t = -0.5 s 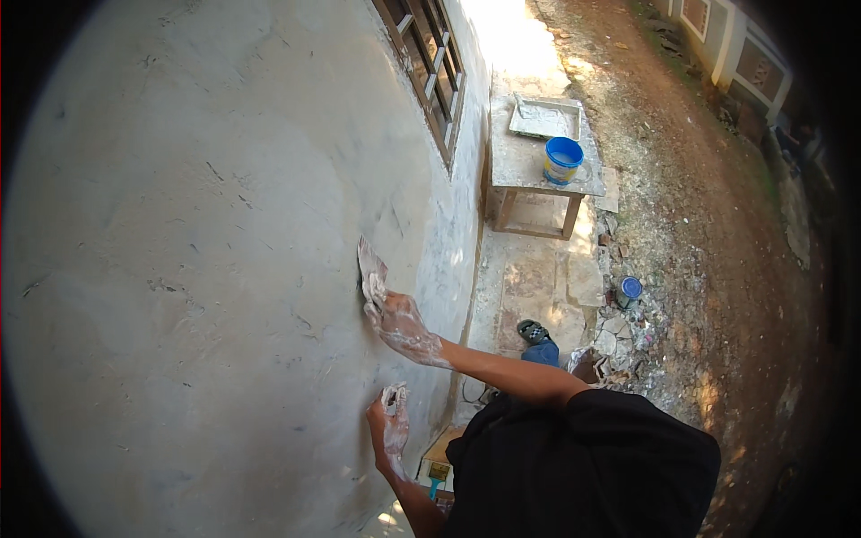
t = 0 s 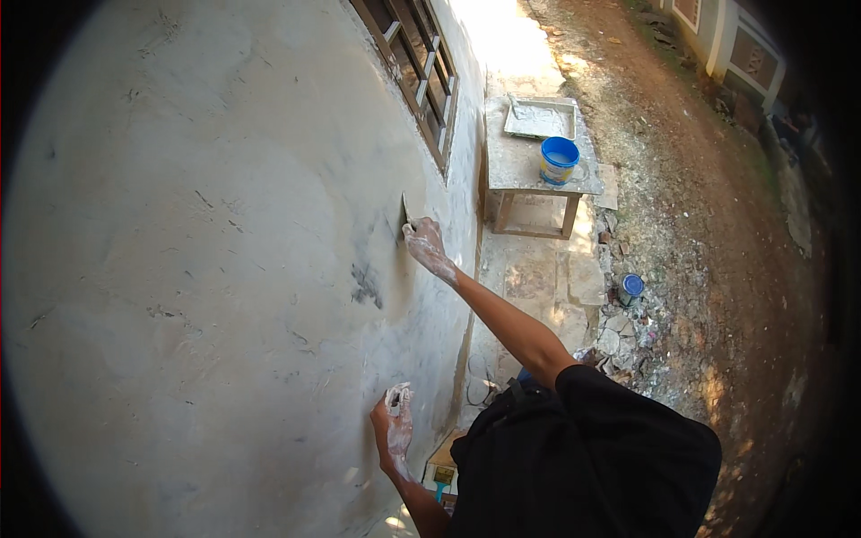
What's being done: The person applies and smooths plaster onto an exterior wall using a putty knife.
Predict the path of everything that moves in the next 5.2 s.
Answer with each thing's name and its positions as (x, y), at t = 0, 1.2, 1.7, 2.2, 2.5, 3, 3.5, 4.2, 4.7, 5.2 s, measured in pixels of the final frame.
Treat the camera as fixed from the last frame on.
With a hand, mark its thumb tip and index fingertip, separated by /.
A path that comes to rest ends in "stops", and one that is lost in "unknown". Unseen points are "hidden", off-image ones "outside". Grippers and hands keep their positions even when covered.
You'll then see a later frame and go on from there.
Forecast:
plaster-covered metal putty knife: (406, 217) (394, 303) (406, 269) (404, 249) (365, 330) (402, 215) (445, 193) (373, 308) (415, 233) (419, 254)
left hand: (403, 396)/(404, 391) (407, 394)/(407, 388) (411, 407)/(410, 403) (411, 412)/(412, 407) (413, 418)/(411, 414) (413, 411)/(413, 404) (414, 402)/(412, 396) (418, 399)/(417, 393) (416, 415)/(416, 411) (410, 417)/(410, 411)
right hand: (406, 229)/(411, 232) (412, 329)/(409, 312) (406, 288)/(412, 291) (410, 271)/(412, 267) (382, 373)/(380, 364) (409, 234)/(411, 230) (454, 201)/(453, 203) (409, 344)/(400, 324) (416, 252)/(419, 250) (423, 271)/(423, 264)

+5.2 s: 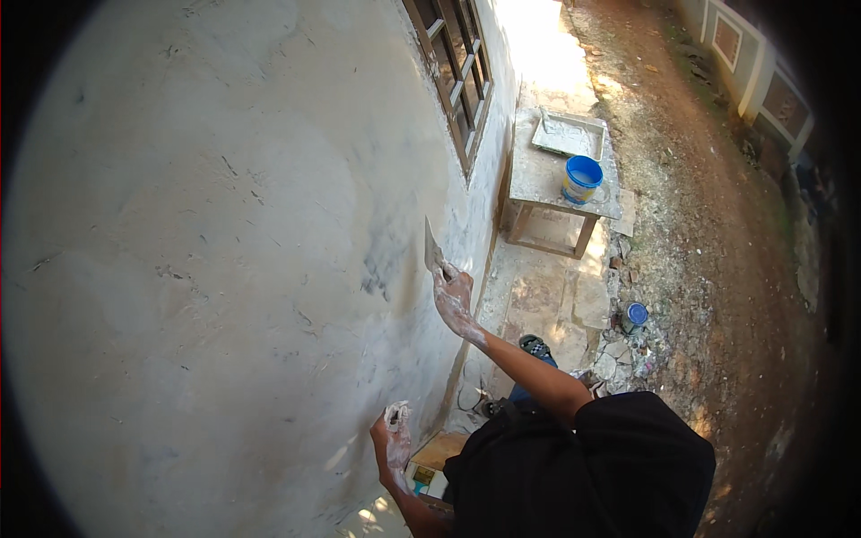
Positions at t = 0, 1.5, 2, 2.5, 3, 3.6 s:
plaster-covered metal putty knife: (433, 253) (392, 298) (432, 130) (423, 170) (382, 111) (423, 54)
left hand: (401, 414)/(402, 408) (401, 400)/(400, 394) (409, 388)/(407, 381) (410, 366)/(409, 362) stops
right hand: (435, 271)/(436, 264) (422, 330)/(417, 311) (434, 141)/(437, 138) (441, 192)/(439, 181) (382, 149)/(381, 137) (431, 79)/(438, 66)

